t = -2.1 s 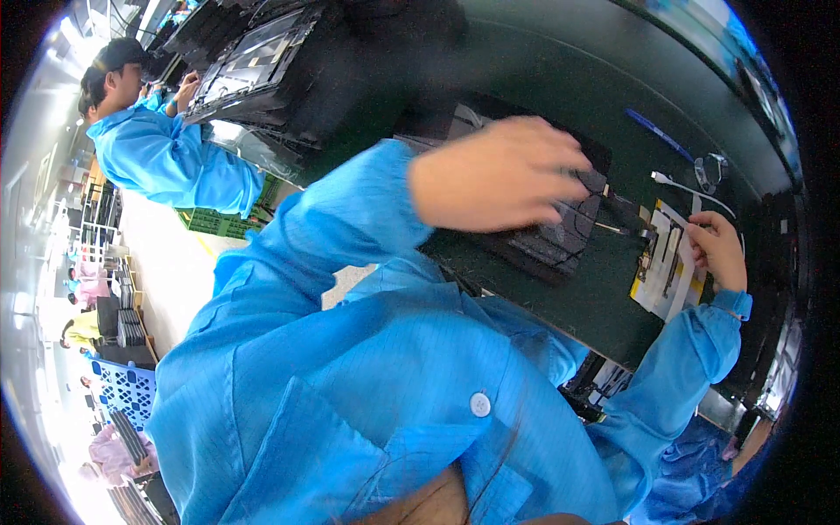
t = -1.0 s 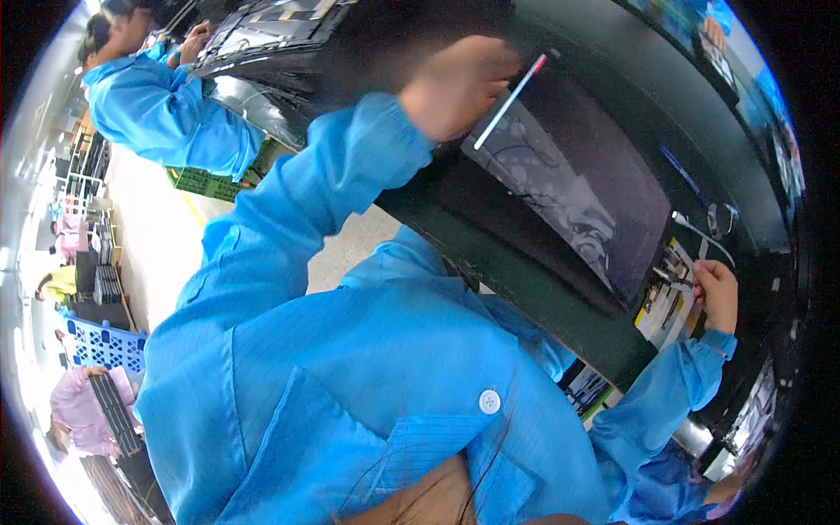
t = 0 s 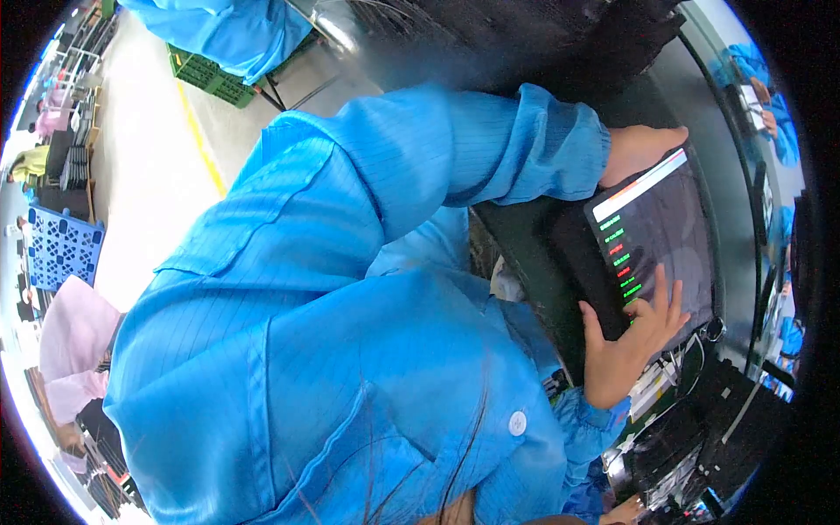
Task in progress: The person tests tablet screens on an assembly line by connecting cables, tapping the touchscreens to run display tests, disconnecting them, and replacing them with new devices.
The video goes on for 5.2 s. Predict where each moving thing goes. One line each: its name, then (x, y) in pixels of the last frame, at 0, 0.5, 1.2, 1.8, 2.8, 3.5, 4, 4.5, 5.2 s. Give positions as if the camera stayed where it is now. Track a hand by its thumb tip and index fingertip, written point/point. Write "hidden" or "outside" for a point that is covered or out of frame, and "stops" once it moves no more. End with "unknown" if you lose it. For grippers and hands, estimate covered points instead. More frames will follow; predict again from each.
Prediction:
black touchscreen tablet: (654, 249) (653, 243) (634, 244) (651, 254) (649, 244) (641, 238) (654, 252) (650, 250) (651, 244)
left hand: (678, 134)/(684, 184) (682, 138)/(687, 186) (676, 178)/(687, 193) (661, 190)/(682, 176) (666, 115)/(658, 126) (667, 197)/(653, 179) (686, 200)/(668, 186) (689, 163)/(668, 174) (675, 121)/(674, 167)
right hand: (596, 303)/(631, 307) (635, 295)/(656, 303) (667, 187)/(675, 158) (707, 329)/(724, 293) (696, 355)/(688, 348) (670, 255)/(672, 252) unknown

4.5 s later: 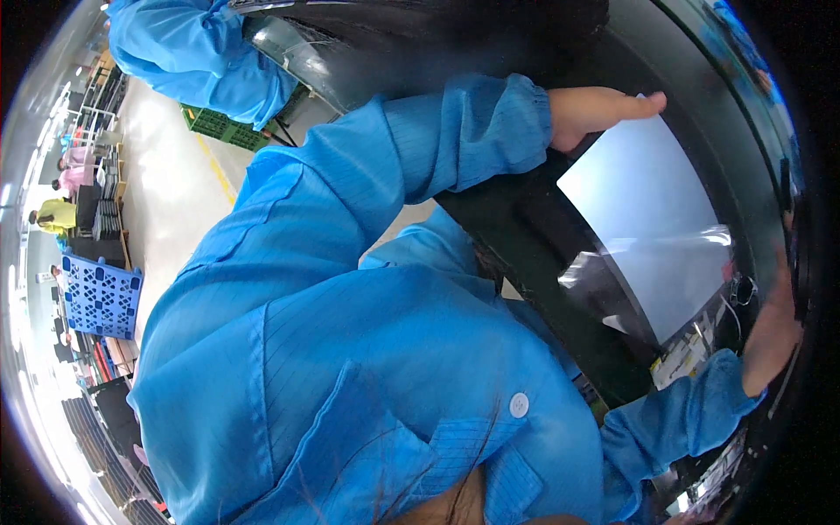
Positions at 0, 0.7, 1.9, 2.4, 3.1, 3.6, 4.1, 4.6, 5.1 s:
black touchscreen tablet: (646, 217) (646, 210) (636, 199) (632, 190) (629, 190) (628, 190) (630, 191) (636, 193) (639, 193)
white cable: hidden hidden hidden (732, 274) (739, 318) stops
left hand: (660, 109)/(650, 131) (633, 70)/(653, 122) (613, 62)/(632, 101) (605, 58)/(625, 95) (592, 38)/(612, 85) (592, 38)/(609, 79) (596, 43)/(611, 86) (610, 50)/(636, 103) (615, 51)/(641, 105)

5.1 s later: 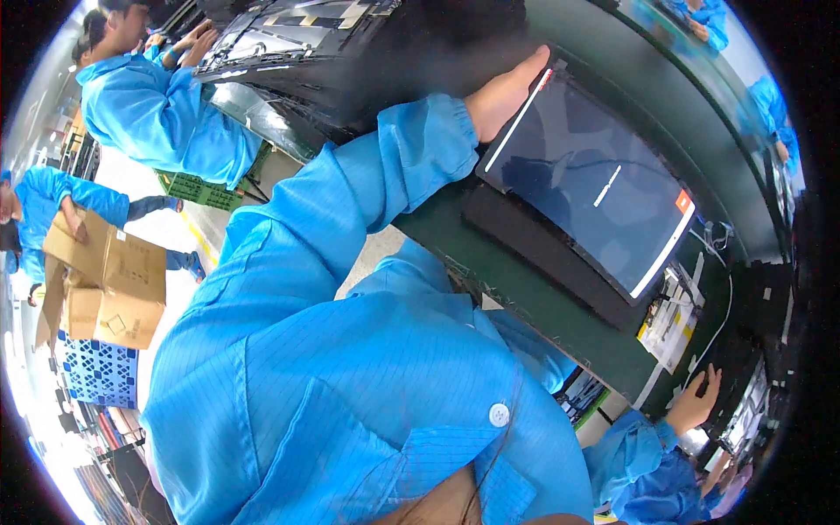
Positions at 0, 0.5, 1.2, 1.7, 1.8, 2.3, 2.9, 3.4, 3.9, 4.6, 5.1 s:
left hand: (541, 51)/(577, 96) (541, 50)/(578, 96) (520, 47)/(558, 88) (522, 45)/(551, 78) (522, 46)/(549, 76) (514, 41)/(552, 82) (520, 45)/(555, 83) (539, 49)/(573, 92) (543, 50)/(579, 91) (545, 50)/(581, 92) (548, 55)/(573, 88)
right hand: (705, 373)/(713, 366) (687, 281)/(694, 261) (675, 252)/(689, 239) (683, 252)/(676, 254) (684, 251)/(679, 252) (676, 259)/(671, 258) (671, 258)/(668, 257) (716, 350)/(723, 341) unknown

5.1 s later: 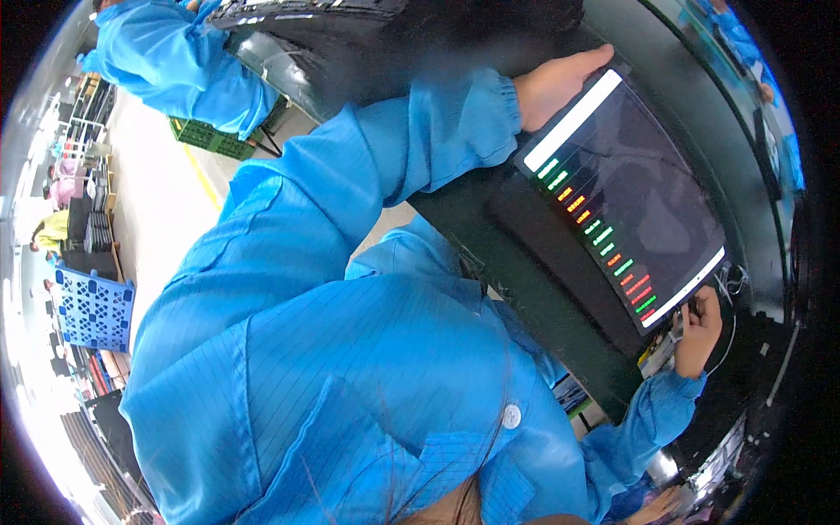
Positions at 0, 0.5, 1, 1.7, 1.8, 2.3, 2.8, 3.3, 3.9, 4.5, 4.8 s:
black touchscreen tablet: (626, 194) (626, 198) (626, 196) (623, 192) (622, 191) (609, 192) (612, 195) (615, 195) (618, 195) (631, 199) (631, 197)
blue pen: (730, 259) (730, 259) (730, 259) (730, 259) (730, 259) (730, 259) (730, 259) (730, 259) (730, 259) (727, 231) (725, 220)
white cable: (732, 315) (732, 315) (732, 315) (733, 327) (733, 328) (727, 340) stops
left hand: (606, 53)/(626, 94) (615, 55)/(632, 100) (620, 58)/(631, 96) (598, 56)/(617, 90) (595, 52)/(613, 84) (569, 37)/(592, 78) (575, 39)/(606, 84) (578, 40)/(606, 72) (582, 49)/(603, 79) (601, 52)/(629, 104) (605, 58)/(630, 102)
right hand: (682, 305)/(688, 294) (720, 297)/(727, 291) (651, 308)/(653, 322) (712, 284)/(717, 271) (708, 281)/(713, 269) (693, 295)/(696, 292) (683, 301)/(686, 299) (683, 300)/(685, 301) (684, 296)/(686, 293) (706, 213)/(705, 208) (709, 234)/(716, 232)

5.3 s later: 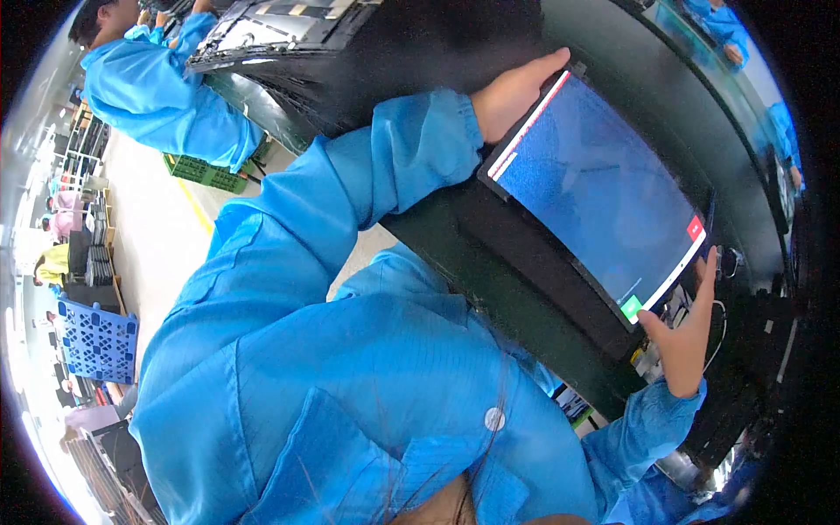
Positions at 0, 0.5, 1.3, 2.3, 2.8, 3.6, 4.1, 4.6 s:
black touchscreen tablet: (597, 192) (599, 198) (602, 188) (599, 186) (598, 191) (594, 191) (537, 407) (560, 253)
small silver USB drive: hidden hidden hidden hidden (679, 317) (690, 303) hidden hidden
left hand: (563, 61)/(589, 96) (558, 57)/(582, 89) (550, 53)/(573, 82) (553, 55)/(576, 83) (554, 53)/(582, 76) (580, 75)/(598, 97) (511, 373)/(542, 379) (503, 199)/(533, 196)
right hand: (650, 309)/(710, 251) (680, 298)/(685, 282) (704, 305)/(705, 302) (696, 306)/(696, 301) (659, 318)/(682, 308) (672, 304)/(689, 298) (720, 383)/(710, 321) (694, 316)/(699, 290)

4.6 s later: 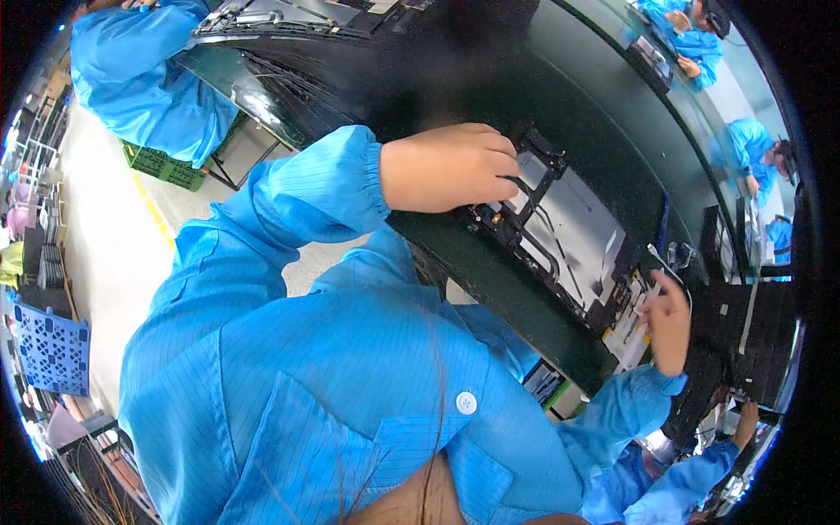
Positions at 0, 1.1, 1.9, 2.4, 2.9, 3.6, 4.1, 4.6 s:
black touchscreen tablet: (562, 230) (607, 120) (619, 111) (610, 65) stops
black foam pad: (584, 190) (620, 179) (622, 161) (599, 88) (599, 88) hidden hidden hidden
blue pen: (663, 220) (689, 224) (695, 226) (647, 214) (654, 214) hidden hidden hidden
black tablet with taped open back: (302, 16) (302, 16) (302, 16) (302, 16) (302, 16) (302, 16) (302, 16) outside
left hand: (490, 194)/(516, 192) (602, 172)/(617, 169) (608, 153)/(621, 147) (621, 142)/(623, 121) (630, 231)/(639, 211) (621, 313)/(650, 292) outside outside
right hand: (651, 297)/(654, 276) (667, 185)/(661, 192) (670, 186)/(669, 202) (660, 226)/(667, 213) (675, 232)/(685, 246) (678, 212)/(707, 222) (516, 81)/(513, 69) (399, 27)/(431, 1)

